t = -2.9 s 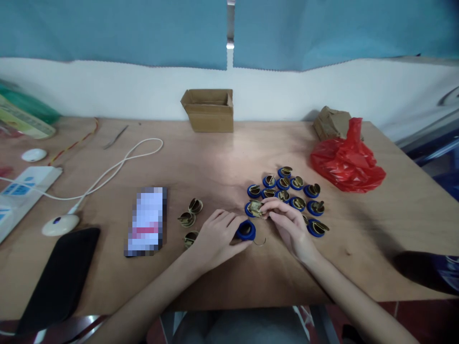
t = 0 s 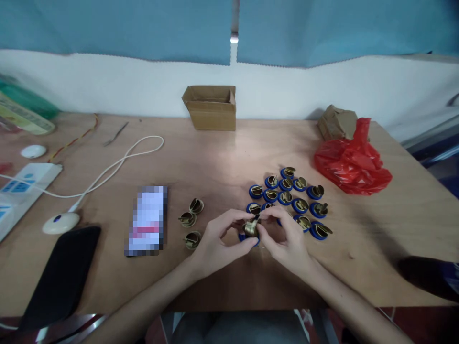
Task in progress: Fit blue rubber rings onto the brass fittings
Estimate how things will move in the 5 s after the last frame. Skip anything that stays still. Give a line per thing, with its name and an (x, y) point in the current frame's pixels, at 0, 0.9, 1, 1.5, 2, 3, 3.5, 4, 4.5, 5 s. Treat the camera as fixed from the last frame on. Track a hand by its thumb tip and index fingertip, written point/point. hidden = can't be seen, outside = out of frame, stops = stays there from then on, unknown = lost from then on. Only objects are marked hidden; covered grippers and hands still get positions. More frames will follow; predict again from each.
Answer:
brass fitting with flap: (251, 227) (254, 230) (253, 230) (225, 201) (223, 208) (224, 209) (221, 208) (218, 207) (214, 205) (214, 205)
brass fitting with flap: (254, 208) (254, 208) (254, 208) (254, 208) (254, 208) (254, 208) (254, 208) (255, 208) (246, 217) (253, 233)
blue rubber ring: (253, 209) (253, 209) (253, 209) (253, 209) (253, 209) (253, 209) (253, 209) (254, 210) (243, 215) (247, 229)
thin wire spring clip: hidden hidden hidden (269, 241) (266, 242) (265, 249) stops
left hand: (253, 237)/(254, 219) (250, 239)/(259, 224) (250, 238)/(258, 222) (226, 207)/(230, 197) (221, 210)/(228, 209) (226, 211)/(229, 208) (223, 210)/(228, 207) (236, 216)/(242, 206) (249, 229)/(248, 206) (254, 240)/(256, 214)
right hand: (262, 224)/(262, 218) (257, 232)/(268, 248) (257, 232)/(268, 248) (273, 234)/(288, 250) (272, 243)/(285, 257) (277, 254)/(284, 264) (266, 211)/(259, 201) (267, 213)/(257, 209) (262, 230)/(254, 224) (261, 226)/(259, 218)

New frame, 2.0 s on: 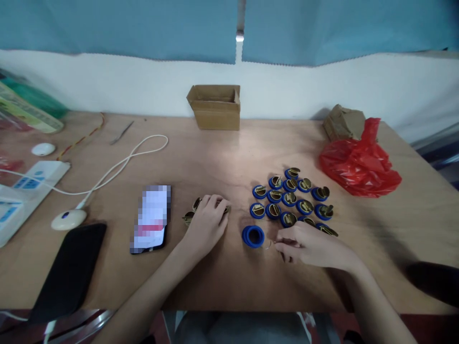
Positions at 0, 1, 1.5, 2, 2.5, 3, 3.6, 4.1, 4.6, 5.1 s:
brass fitting with flap: (227, 208) (227, 210) (224, 208) (221, 207) (218, 205) stops
brass fitting with flap: (257, 209) (257, 209) (257, 209) (258, 209) (250, 218) (257, 234) (259, 240) (255, 238) (254, 234) (254, 226)
blue rubber ring: (257, 211) (257, 211) (257, 211) (257, 210) (247, 216) (252, 230) (253, 233) (252, 232) stops
thin wire spring clip: (270, 244) (268, 251) stops
left hand: (224, 210)/(231, 209) (229, 211)/(232, 208) (226, 210)/(231, 207) (239, 216)/(246, 207) (252, 230)/(252, 207) (258, 241)/(260, 215) (262, 248)/(266, 223) (256, 246)/(264, 222) (256, 245)/(262, 221) (243, 232)/(260, 210)
right hand: (276, 244)/(289, 259) (280, 256)/(287, 266) (270, 212)/(263, 202) (271, 214)/(261, 210) (266, 231)/(258, 226) (265, 227)/(263, 220) (267, 230)/(266, 225) (261, 231)/(263, 227) (264, 232)/(262, 234) (271, 226)/(266, 219)

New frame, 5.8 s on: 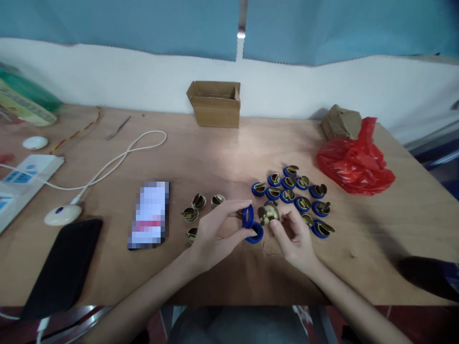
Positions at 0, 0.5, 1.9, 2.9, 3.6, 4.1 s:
brass fitting with flap: (269, 213) (279, 205) (259, 226) (236, 202) (233, 201) (230, 199)
blue rubber ring: (247, 216) (254, 231) stops
thin wire spring clip: hidden hidden hidden (281, 239) (278, 252) (273, 249)
left hand: (255, 230)/(251, 205) (261, 245)/(262, 227) (257, 236)/(264, 216) (235, 207)/(239, 197) (247, 221)/(252, 207) (260, 243)/(261, 225)
right hand: (273, 219)/(277, 225) (282, 210)/(285, 216) (263, 233)/(273, 245) (278, 215)/(276, 222) (278, 243)/(286, 256) (277, 246)/(292, 259)

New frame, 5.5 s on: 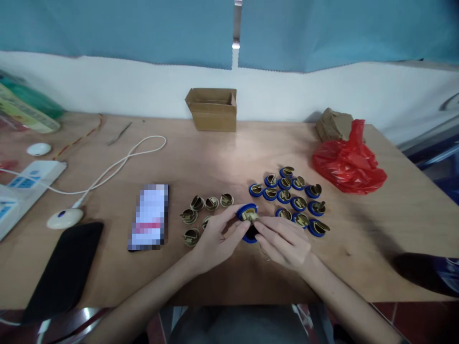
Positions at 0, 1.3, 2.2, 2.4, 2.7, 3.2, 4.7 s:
brass fitting with flap: (250, 215) (254, 235) (255, 231) (254, 229) (252, 226) (252, 226) (271, 206)
blue rubber ring: (247, 212) (250, 231) (252, 230) (251, 228) (249, 227) (249, 228) (251, 231)
left hand: (247, 224)/(252, 211) (262, 249)/(262, 218) (262, 244)/(262, 219) (262, 242)/(260, 217) (260, 238)/(257, 214) (257, 240)/(258, 213) (254, 240)/(259, 217)
right hand: (258, 234)/(252, 228) (263, 232)/(259, 225) (264, 227)/(260, 228) (263, 227)/(260, 227) (261, 228)/(259, 229) (262, 232)/(263, 221) (278, 214)/(278, 217)

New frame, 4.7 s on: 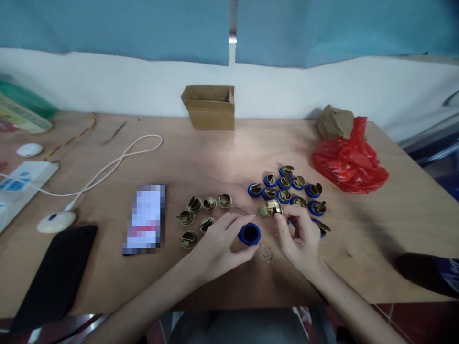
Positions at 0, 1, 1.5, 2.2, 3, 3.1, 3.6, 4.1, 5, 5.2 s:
brass fitting with flap: (270, 207) (253, 223) (250, 226) (256, 229) (258, 201) (258, 201) (258, 201) (258, 201) (259, 203) (263, 202)
blue rubber ring: hidden hidden hidden hidden (254, 238) (254, 238) (255, 239) (250, 232) stops
blue rubber ring: (250, 233) (246, 266) stops
left hand: (253, 243)/(258, 218) (246, 231)/(254, 210) (244, 234)/(257, 214) (251, 239)/(265, 229) (260, 245)/(263, 224) (266, 256)/(265, 233) (263, 254)/(263, 228) (252, 241)/(260, 224) (253, 268)/(247, 248) (251, 276)/(246, 252)
right hand: (278, 216)/(278, 219) (258, 234)/(255, 228) (252, 238)/(252, 237) (260, 238)/(270, 252) (283, 203)/(280, 221) (282, 202)/(280, 220) (281, 243)/(289, 255) (273, 229)/(271, 231) (268, 205)/(262, 201) (271, 203)/(266, 198)

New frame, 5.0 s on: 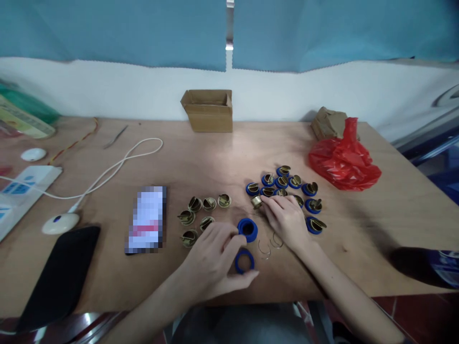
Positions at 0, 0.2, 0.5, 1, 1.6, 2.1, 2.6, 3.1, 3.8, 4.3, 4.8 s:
brass fitting with flap: (257, 202) (260, 200) (263, 200) (266, 200) (264, 204) (239, 192) (209, 189) stops
brass fitting with flap: (268, 191) (268, 191) (268, 191) (268, 191) (268, 191) (268, 191) (268, 191) (268, 191) (259, 220) (260, 224) (261, 218)
blue rubber ring: (244, 261) (245, 262) (248, 269) (250, 230) stops
blue rubber ring: (267, 193) (267, 193) (267, 193) (267, 193) (267, 193) (267, 193) (267, 193) (267, 193) (254, 216) (255, 220) (259, 210)
left hand: (252, 264)/(246, 244) (251, 273)/(245, 250) (248, 271)/(247, 256) (252, 236)/(251, 222) (254, 232)/(253, 207) (241, 198)/(243, 188) (210, 189)/(211, 190) (231, 198)/(232, 196) (263, 228)/(264, 219) (266, 237)/(272, 214) (262, 231)/(263, 207)
right hand: (266, 203)/(260, 200) (269, 202)/(264, 197) (272, 201)/(267, 198) (274, 202)/(269, 198) (273, 209)/(267, 202) (266, 213)/(261, 202) (275, 200)/(272, 197) (275, 193)/(272, 194) (273, 226)/(267, 221) (270, 221)/(264, 207) (268, 219)/(271, 207)

